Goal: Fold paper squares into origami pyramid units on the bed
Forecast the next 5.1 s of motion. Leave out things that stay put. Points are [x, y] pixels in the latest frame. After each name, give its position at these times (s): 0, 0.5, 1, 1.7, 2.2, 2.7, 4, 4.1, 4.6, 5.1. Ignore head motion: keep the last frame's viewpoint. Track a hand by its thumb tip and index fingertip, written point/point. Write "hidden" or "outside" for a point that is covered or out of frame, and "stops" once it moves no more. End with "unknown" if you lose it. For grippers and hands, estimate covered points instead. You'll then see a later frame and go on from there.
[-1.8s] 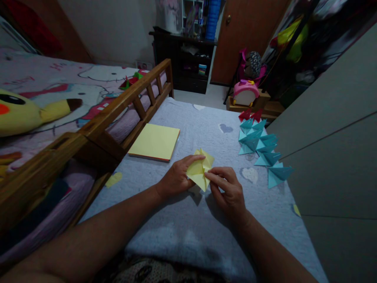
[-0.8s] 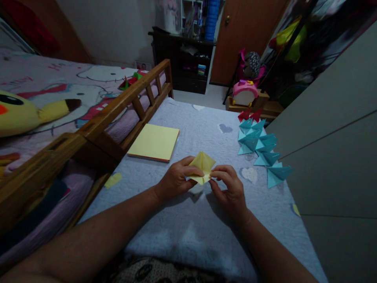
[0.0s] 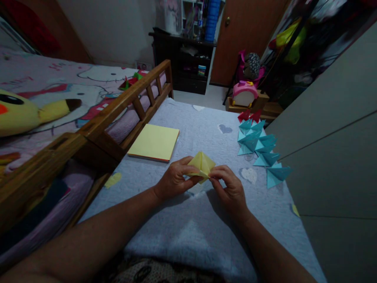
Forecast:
folded yellow origami paper: [201, 165] [201, 166] [201, 165] [200, 166] [201, 164] [203, 170] [205, 177] [206, 178] [202, 165] [205, 167]
left hand: [204, 178]/[205, 178] [204, 177]/[204, 178] [204, 177]/[204, 177] [203, 177]/[201, 159] [207, 174]/[207, 172] [209, 179]/[207, 176] [209, 186]/[204, 186] [209, 188]/[206, 187] [208, 177]/[209, 171] [209, 178]/[208, 171]
right hand: [212, 178]/[208, 178] [212, 177]/[208, 178] [212, 177]/[211, 179] [210, 176]/[212, 174] [211, 174]/[214, 170] [210, 174]/[210, 177] [214, 171]/[214, 179] [217, 169]/[217, 180] [220, 170]/[221, 170] [211, 174]/[210, 175]

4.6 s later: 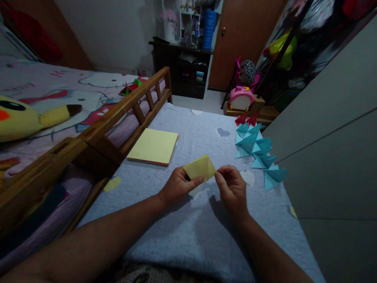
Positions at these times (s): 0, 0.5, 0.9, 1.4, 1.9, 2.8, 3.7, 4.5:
left hand: [206, 179]/[207, 174] [207, 181]/[206, 174] [205, 179]/[199, 177] [201, 176]/[198, 176] [202, 174]/[198, 168] [201, 176]/[203, 171] stops
right hand: [217, 172]/[219, 172] [209, 177]/[208, 178] [209, 177]/[209, 177] [209, 177]/[214, 166] [214, 174]/[216, 173] [217, 174]/[216, 172] stops

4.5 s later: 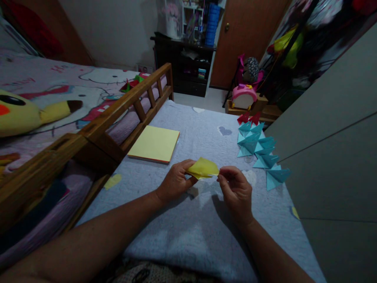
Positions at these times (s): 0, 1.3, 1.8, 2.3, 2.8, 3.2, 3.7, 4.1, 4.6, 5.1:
folded yellow origami paper: [203, 168] [203, 170] [203, 173] [203, 173] [205, 180] [205, 179] [205, 176] [205, 174] [204, 175] [204, 177]
left hand: [205, 177]/[205, 171] [204, 181]/[207, 171] [205, 186]/[206, 182] [202, 180]/[205, 178] [202, 184]/[207, 184] [203, 186]/[207, 186] [201, 184]/[207, 183] [200, 182]/[206, 181] [203, 184]/[208, 180] [202, 185]/[213, 182]
right hand: [219, 175]/[219, 173] [218, 178]/[211, 175] [217, 177]/[213, 172] [219, 181]/[214, 173] [217, 187]/[209, 186] [216, 183]/[212, 174] [220, 181]/[212, 178] [221, 175]/[221, 170] [217, 176]/[216, 177] [214, 177]/[213, 178]

